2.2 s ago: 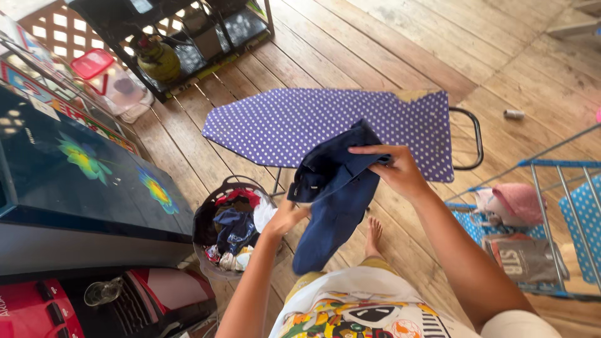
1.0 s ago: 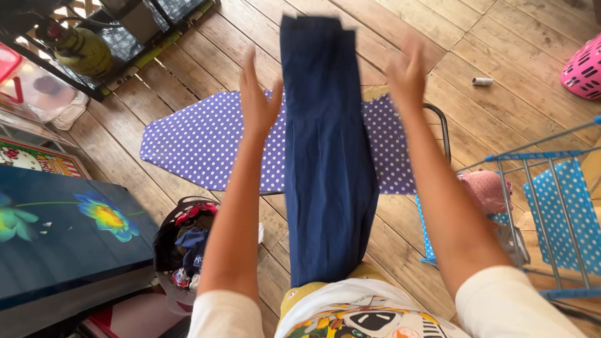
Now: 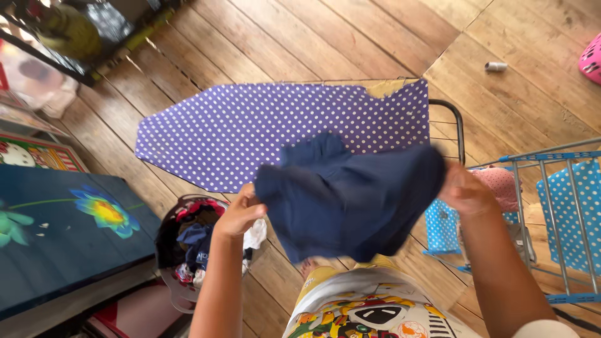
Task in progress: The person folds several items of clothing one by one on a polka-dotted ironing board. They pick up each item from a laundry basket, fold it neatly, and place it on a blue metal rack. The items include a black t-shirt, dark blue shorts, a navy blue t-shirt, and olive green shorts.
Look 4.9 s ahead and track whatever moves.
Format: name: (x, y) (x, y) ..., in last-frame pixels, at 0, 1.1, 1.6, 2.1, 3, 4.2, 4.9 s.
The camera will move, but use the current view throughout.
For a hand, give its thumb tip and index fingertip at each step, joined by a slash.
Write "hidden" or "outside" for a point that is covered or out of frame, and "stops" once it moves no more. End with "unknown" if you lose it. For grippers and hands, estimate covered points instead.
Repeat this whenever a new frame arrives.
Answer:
navy blue pleated skirt: (346, 199) (343, 138) (335, 141) (341, 160) (341, 240) (343, 186) (332, 152)
left hand: (276, 209)/(279, 185) (303, 195)/(289, 191) (304, 170)/(302, 169) (293, 214)/(291, 205) (221, 140)/(231, 133) (277, 234)/(275, 233) (275, 117)/(265, 112)
right hand: (446, 193)/(419, 161) (387, 189)/(402, 179) (371, 173)/(377, 173) (391, 218)/(390, 207) (473, 97)/(478, 85) (418, 228)/(416, 220) (376, 105)/(379, 104)

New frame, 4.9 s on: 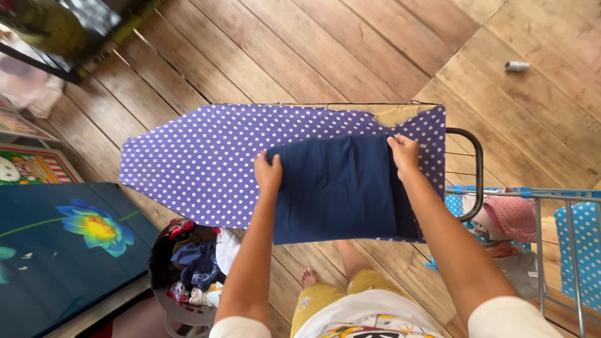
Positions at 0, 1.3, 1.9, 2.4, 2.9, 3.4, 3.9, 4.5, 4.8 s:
navy blue pleated skirt: (338, 190) (334, 191) (402, 238) outside outside outside outside outside hidden
left hand: (275, 152)/(265, 145) (301, 206)/(275, 190) (352, 199)/(365, 204) outside outside outside outside (399, 285)/(395, 267) outside
right hand: (388, 137)/(391, 134) (365, 207)/(406, 196) (440, 299)/(448, 265) outside outside outside outside (433, 283)/(441, 255) (335, 334)/(322, 308)

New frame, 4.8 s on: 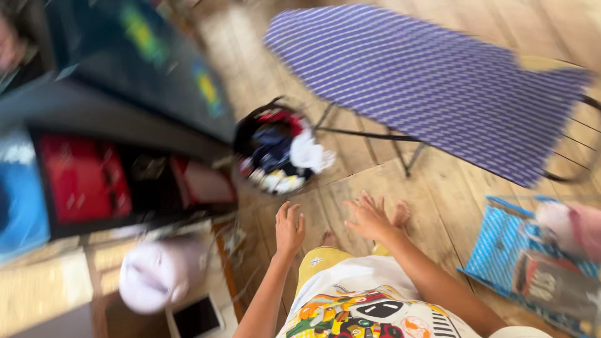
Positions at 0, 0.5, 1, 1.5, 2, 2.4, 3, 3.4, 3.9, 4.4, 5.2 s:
navy Calvin Klein boxer briefs: (270, 148) (270, 148) (270, 148) (270, 148) (232, 168) (258, 150) (316, 151) (404, 98) (419, 108) (426, 116) (438, 99)
left hand: (301, 216)/(297, 205) (229, 222)/(225, 214) (229, 200)/(228, 195) (233, 194)/(232, 191) (214, 177)/(205, 173) (230, 184)/(219, 167) (210, 140)/(213, 123) (330, 68)/(337, 53) (381, 142)/(388, 125) (383, 143)/(389, 120) (379, 85)/(385, 68)
right hand: (347, 225)/(346, 202) (276, 204)/(274, 197) (265, 178)/(269, 172) (243, 172)/(238, 171) (224, 146)/(222, 143) (233, 135)/(223, 123) (420, 114)/(412, 93) (544, 86)/(561, 65) (488, 147)/(505, 126) (426, 144)/(427, 129) (554, 76)/(571, 56)

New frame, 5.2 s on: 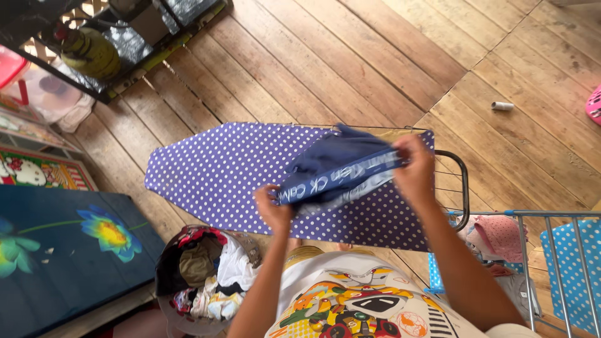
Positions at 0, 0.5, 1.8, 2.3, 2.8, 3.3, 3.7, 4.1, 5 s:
navy Calvin Klein boxer briefs: (336, 171) (348, 159) (346, 166) (354, 160) (361, 109) (334, 173) (325, 173) (271, 165) (267, 178)
left hand: (280, 200)/(278, 187) (267, 146)/(271, 139) (290, 206)/(293, 187) (267, 157)/(268, 148) (274, 143)/(282, 131) (362, 236)/(372, 216) (368, 234)/(366, 221) (259, 209)/(246, 195) (239, 203)/(240, 200)
right hand: (393, 159)/(394, 146) (431, 129)/(422, 113) (396, 209)/(396, 191) (439, 163)/(434, 147) (443, 149)/(431, 136) (402, 190)/(404, 186) (382, 158)/(385, 161) (262, 149)/(271, 141) (286, 200)/(291, 200)

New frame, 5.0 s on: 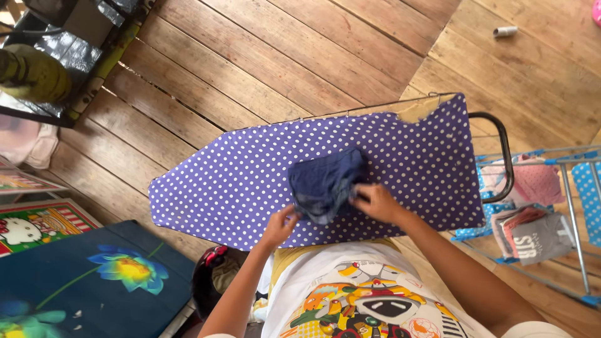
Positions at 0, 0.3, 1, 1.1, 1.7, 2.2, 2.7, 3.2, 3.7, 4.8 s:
navy Calvin Klein boxer briefs: (326, 183) (339, 172) (453, 230) (485, 252) (553, 263) (583, 236) (590, 239) stops
olive green briefs: (224, 275) (224, 275) (224, 275) (224, 275) (224, 275) (224, 275) (224, 275) (224, 275) (224, 275) (289, 310)
left hand: (299, 214)/(298, 210) (312, 180)/(304, 184) (421, 213)/(419, 210) (466, 239)/(459, 233) (551, 247)/(551, 227) (521, 280)/(517, 267) (475, 282)/(471, 271) (369, 315)/(361, 308) outside outside/(291, 328)
right hand: (353, 200)/(356, 197) (362, 162)/(373, 161) (457, 242)/(444, 223) (489, 263)/(482, 239) (543, 257)/(535, 253) (573, 239)/(591, 249) (550, 250)/(582, 253) (394, 294)/(387, 288) (299, 292)/(290, 291) (311, 325)/(315, 324)

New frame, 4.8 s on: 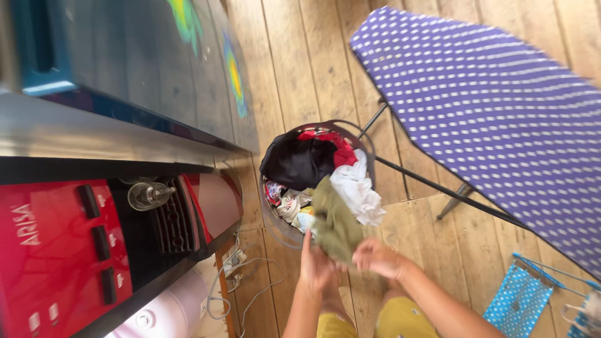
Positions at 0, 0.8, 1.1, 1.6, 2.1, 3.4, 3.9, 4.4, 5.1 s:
olive green briefs: (335, 223) (415, 248) (461, 242) (498, 229) (513, 181) (507, 179) (529, 142) (514, 194) (571, 198)
left hand: (311, 236)/(329, 237) (442, 298)/(443, 273) (464, 276)/(482, 255) outside (583, 222)/(589, 218) outside outside/(583, 172) (516, 246)/(522, 232) outside
right hand: (358, 253)/(357, 256) (477, 288)/(471, 278) outside (596, 254)/outside outside outside outside outside outside

